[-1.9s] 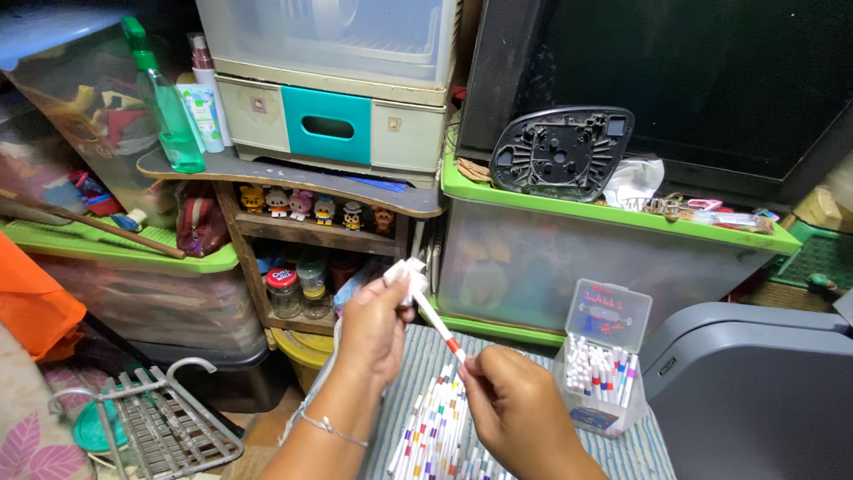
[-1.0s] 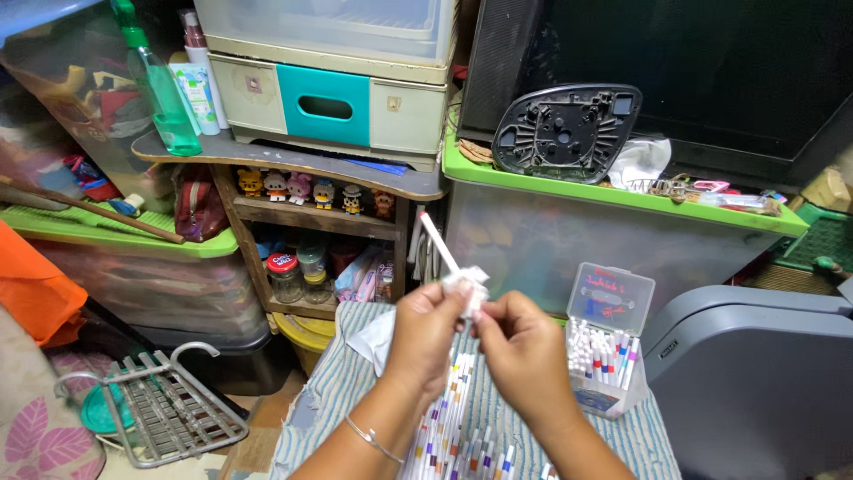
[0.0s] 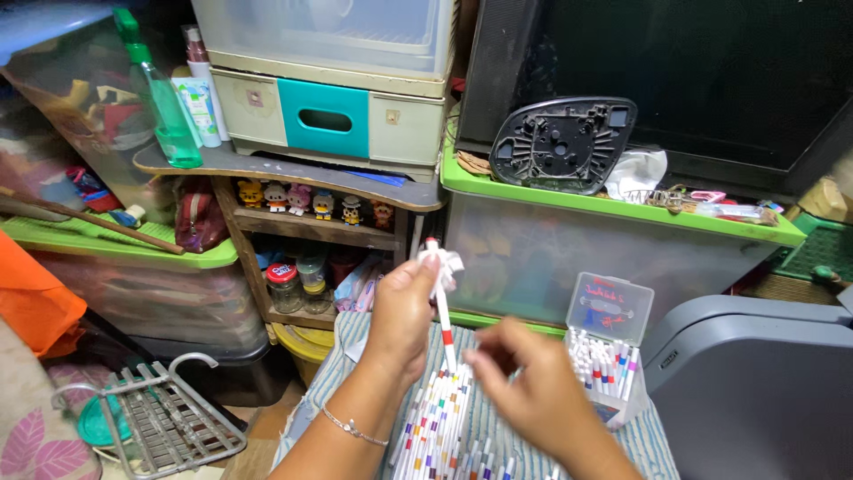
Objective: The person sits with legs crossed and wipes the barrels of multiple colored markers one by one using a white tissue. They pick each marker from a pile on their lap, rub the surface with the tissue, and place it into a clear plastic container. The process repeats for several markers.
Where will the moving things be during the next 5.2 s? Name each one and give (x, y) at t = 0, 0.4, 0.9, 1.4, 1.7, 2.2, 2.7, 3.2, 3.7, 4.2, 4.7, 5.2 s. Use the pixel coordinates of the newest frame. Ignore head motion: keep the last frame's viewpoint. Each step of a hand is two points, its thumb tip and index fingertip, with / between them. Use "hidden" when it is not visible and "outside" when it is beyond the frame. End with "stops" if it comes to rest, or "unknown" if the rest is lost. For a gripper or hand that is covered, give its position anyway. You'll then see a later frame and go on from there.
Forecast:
crumpled white tissue: (443, 267) (490, 303) (492, 329) (468, 282) (427, 266) (420, 264) (409, 253) (435, 271) (420, 259) (404, 247) (454, 280) (424, 261)
white marker with red band: (443, 307) (475, 341) (516, 289) (481, 259) (449, 302) (445, 305) (447, 306) (442, 288) (440, 296) (446, 302) (445, 277) (440, 290)
left hand: (431, 259)/(451, 268) (489, 294)/(507, 309) (492, 316)/(507, 331) (446, 280)/(471, 280) (418, 262)/(435, 260) (423, 259)/(439, 265) (399, 258)/(417, 259) (433, 275)/(442, 264) (429, 263)/(443, 260) (398, 254)/(414, 253) (450, 281)/(458, 271) (428, 269)/(441, 265)
right hand: (470, 359)/(478, 348) (499, 275)/(496, 275) (547, 243)/(545, 250) (535, 287)/(543, 288) (481, 353)/(492, 351) (472, 360)/(483, 360) (486, 346)/(481, 343) (472, 343)/(475, 345) (467, 342)/(470, 345) (488, 339)/(485, 345) (475, 334)/(480, 341) (468, 347)/(481, 352)

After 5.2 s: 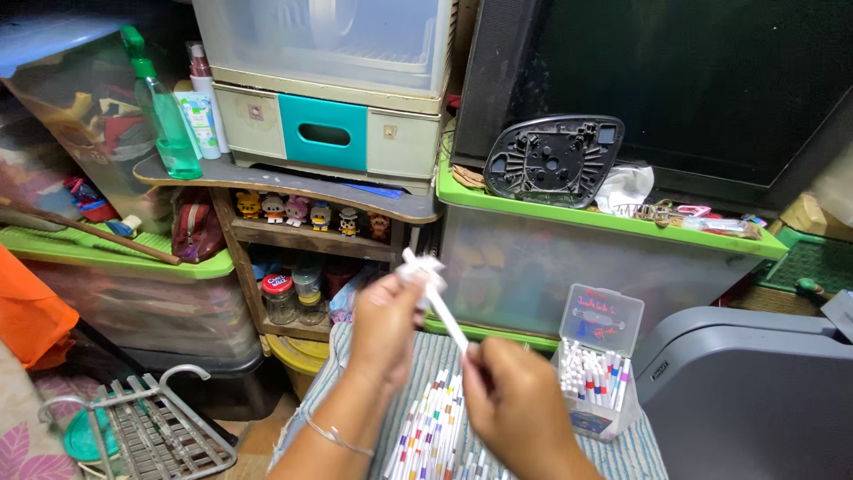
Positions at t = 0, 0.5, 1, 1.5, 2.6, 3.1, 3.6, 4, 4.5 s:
crumpled white tissue: (422, 276) (410, 267) (465, 302) (454, 294) (458, 297) (457, 299) (429, 281) (401, 273) (414, 278)
white marker with red band: (439, 304) (442, 317) (451, 281) (444, 287) (443, 285) (442, 281) (438, 297) (442, 324) (442, 320)
left hand: (427, 283)/(439, 280) (407, 269)/(423, 266) (462, 297)/(472, 298) (453, 300)/(460, 292) (455, 298)/(465, 292) (451, 297)/(461, 292) (432, 286)/(442, 275) (401, 278)/(412, 271) (417, 280)/(429, 279)
right hand: (465, 361)/(478, 365) (475, 363)/(482, 368) (477, 336)/(481, 345) (474, 339)/(488, 344) (476, 337)/(484, 339) (468, 339)/(480, 341) (470, 350)/(479, 350) (475, 372)/(478, 367) (469, 364)/(478, 368)

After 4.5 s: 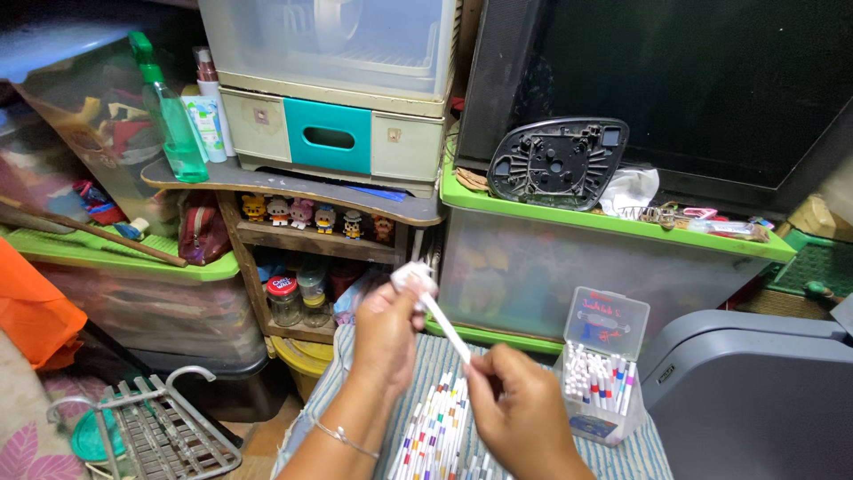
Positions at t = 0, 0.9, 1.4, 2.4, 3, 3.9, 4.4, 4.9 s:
crumpled white tissue: (414, 280) (406, 267) (451, 302) (477, 327) (462, 333) (411, 321) stops
white marker with red band: (443, 321) (445, 319) (443, 295) (478, 328) (536, 285) hidden hidden hidden
left hand: (418, 282)/(430, 281) (401, 269)/(417, 271) (449, 300)/(461, 295) (478, 329)/(491, 333) (464, 335)/(474, 331) (402, 325)/(395, 299) (385, 307)/(396, 312) (404, 333)/(406, 309)
right hand: (469, 366)/(478, 369) (482, 359)/(488, 370) (472, 349)/(474, 350) (485, 296)/(486, 300) (564, 257)/(562, 271) (594, 378)/(604, 385) (592, 385)/(603, 388) (490, 387)/(487, 379)

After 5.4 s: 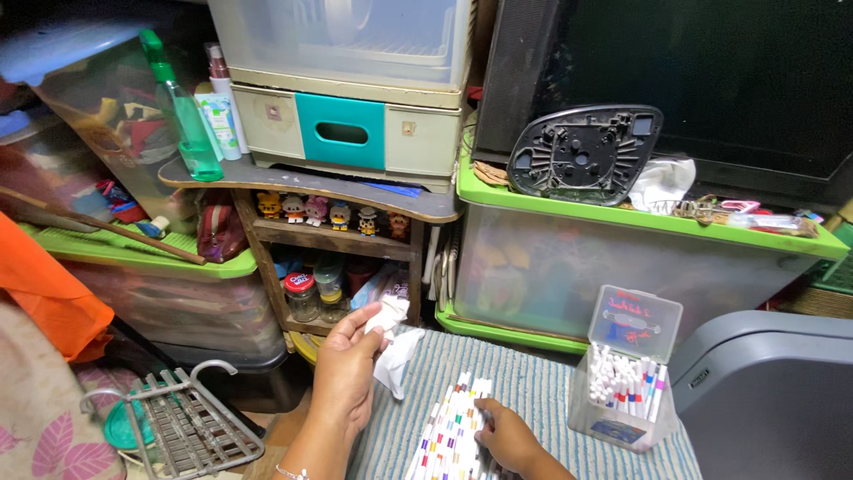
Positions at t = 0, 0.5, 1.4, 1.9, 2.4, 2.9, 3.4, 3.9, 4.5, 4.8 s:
crumpled white tissue: (388, 316) (396, 320) (473, 305) (447, 292) (459, 301) (445, 287) (431, 280) (439, 267) (434, 278) (474, 309)
white marker with pale yellow band: hidden hidden (463, 306) (451, 322) (461, 304) (450, 315) (452, 321) (462, 317) (456, 329) (451, 298)
left hand: (383, 331)/(380, 309) (393, 333)/(391, 305) (433, 308)/(453, 302) (435, 302)/(441, 298) (421, 301)/(434, 299) (433, 296)/(440, 296) (424, 288)/(430, 285) (422, 281)/(430, 277) (430, 287)/(438, 283) (465, 313)/(468, 311)
right hand: (479, 438)/(477, 407) (480, 433)/(487, 424) (499, 343)/(503, 349) (477, 370)/(493, 373) (491, 356)/(509, 358) (477, 371)/(492, 372) (482, 366)/(500, 372) (501, 355)/(498, 365) (487, 374)/(493, 381) (483, 354)/(496, 360)

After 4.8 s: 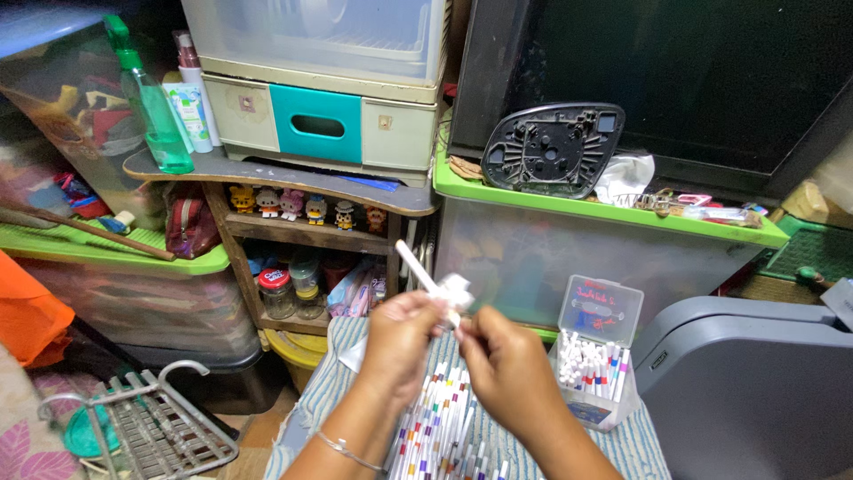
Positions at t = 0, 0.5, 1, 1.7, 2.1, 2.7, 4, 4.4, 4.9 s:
crumpled white tissue: (452, 295) (441, 289) (412, 262) (452, 289) (460, 300) (419, 268) (425, 264) (436, 274) (455, 285)
white marker with pale yellow band: (429, 284) (428, 292) (433, 306) (433, 285) (433, 282) (441, 310) (444, 310) (444, 300) (442, 289)
left hand: (444, 299)/(446, 297) (433, 298)/(433, 296) (403, 274)/(411, 269) (440, 295)/(444, 292) (453, 305)/(457, 302) (417, 280)/(421, 275) (414, 275)/(422, 270) (433, 289)/(435, 283) (448, 298)/(453, 290)
right hand: (460, 335)/(473, 341) (463, 345)/(473, 346) (465, 350)/(466, 351) (461, 335)/(476, 340) (459, 334)/(474, 337) (471, 355)/(474, 358) (481, 359)/(487, 363) (477, 346)/(481, 353) (470, 340)/(483, 346)

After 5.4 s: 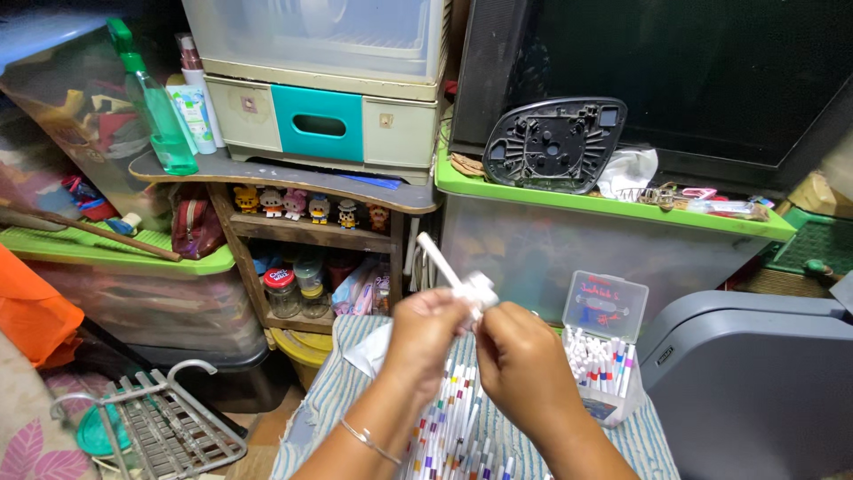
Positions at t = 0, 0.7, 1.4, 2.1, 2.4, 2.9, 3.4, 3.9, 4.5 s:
crumpled white tissue: (476, 293) (460, 264) (465, 268) (437, 259) (475, 290) (473, 285) (473, 279) stops
white marker with pale yellow band: (452, 277) (455, 279) (456, 277) (447, 299) (450, 272) (448, 268) (448, 267) (452, 278) (449, 279)
left hand: (469, 303)/(469, 298) (458, 276)/(460, 271) (456, 277)/(460, 271) (427, 268)/(434, 265) (468, 297)/(471, 295) (466, 294)/(469, 296) (462, 287)/(469, 294) (454, 289)/(462, 283) (452, 286)/(457, 284)
right hand: (478, 334)/(491, 339) (489, 329)/(491, 336) (488, 339)/(501, 344) (475, 361)/(491, 368) (476, 337)/(488, 338) (473, 317)/(478, 324) (486, 310)/(488, 320) (473, 335)/(488, 339) (472, 341)/(488, 343)

